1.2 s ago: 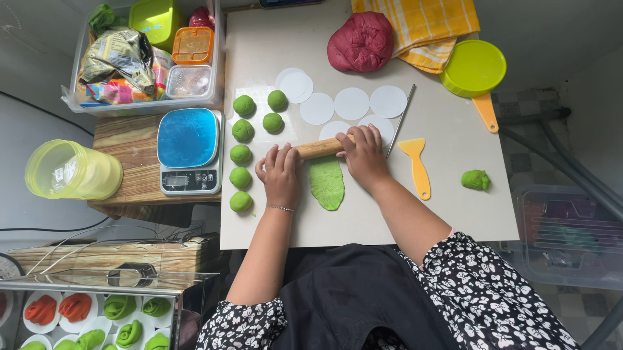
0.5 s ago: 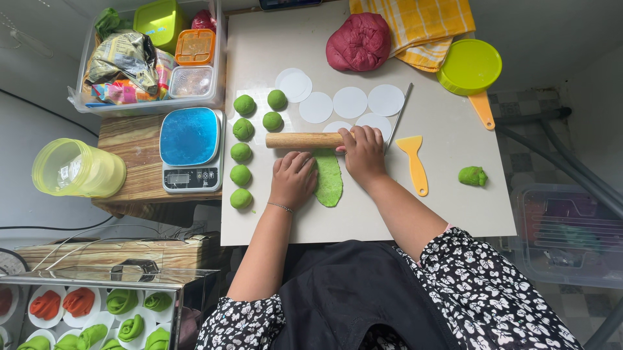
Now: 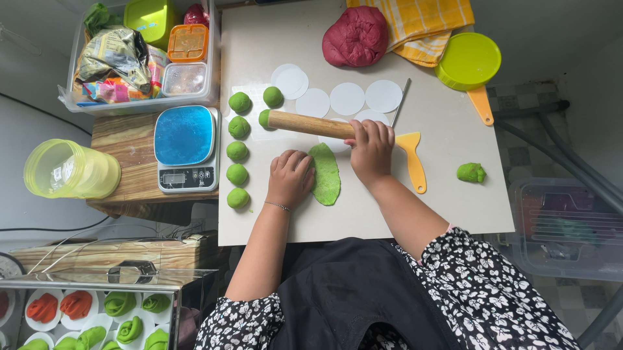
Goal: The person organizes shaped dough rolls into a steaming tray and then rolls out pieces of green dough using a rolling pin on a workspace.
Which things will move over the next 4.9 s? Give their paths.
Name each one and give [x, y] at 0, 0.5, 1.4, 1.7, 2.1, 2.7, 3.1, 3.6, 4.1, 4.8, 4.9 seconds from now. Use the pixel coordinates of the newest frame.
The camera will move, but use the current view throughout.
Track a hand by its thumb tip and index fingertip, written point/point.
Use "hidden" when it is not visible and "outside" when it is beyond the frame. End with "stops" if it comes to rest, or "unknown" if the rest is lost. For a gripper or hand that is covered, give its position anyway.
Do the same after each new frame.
wooden rolling pin: [329, 129] [403, 152] stops
flattened green dough piece: [324, 174] [324, 174] [324, 174] [324, 174] [323, 177] [325, 180] [325, 183] [336, 192] [338, 181] stops
left hand: [311, 169]/[311, 159] [318, 176]/[302, 158] [321, 179]/[303, 158] [321, 179]/[303, 158] [321, 178]/[303, 158] [320, 179]/[303, 158] [323, 179]/[304, 160] [337, 200]/[335, 192] [312, 184]/[309, 176] [342, 197]/[329, 169] [336, 191]/[331, 168]
right hand: [346, 139]/[352, 123] [411, 165]/[425, 154] [402, 168]/[419, 154] [394, 169]/[410, 152] [315, 153]/[311, 144] [315, 156]/[316, 149] [314, 158]/[319, 158] [352, 183]/[343, 186] [364, 176]/[369, 166] [341, 197]/[337, 168] [337, 197]/[337, 166]

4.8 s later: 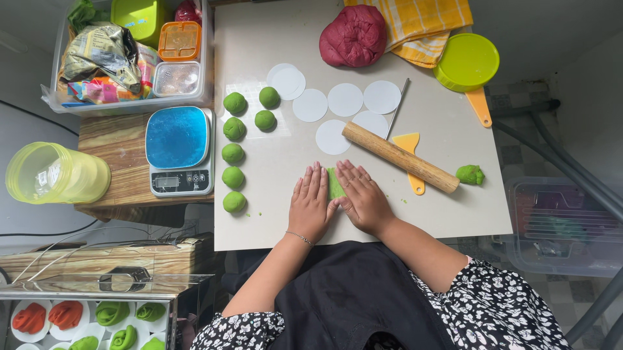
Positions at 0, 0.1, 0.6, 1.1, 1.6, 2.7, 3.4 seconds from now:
wooden rolling pin: [400, 157] [400, 157] [400, 157] [400, 157] [398, 157] [335, 172] [338, 186]
left hand: [338, 199]/[324, 171] [331, 194]/[326, 170] [337, 202]/[328, 173] [338, 202]/[329, 174] [330, 197]/[317, 170] [315, 155]/[295, 136] [316, 185]/[296, 164]
right hand: [337, 200]/[333, 170] [333, 200]/[333, 168] [327, 210]/[330, 171] [380, 175]/[381, 156] [403, 167]/[409, 151] [339, 147]/[339, 123] [341, 182]/[347, 152]

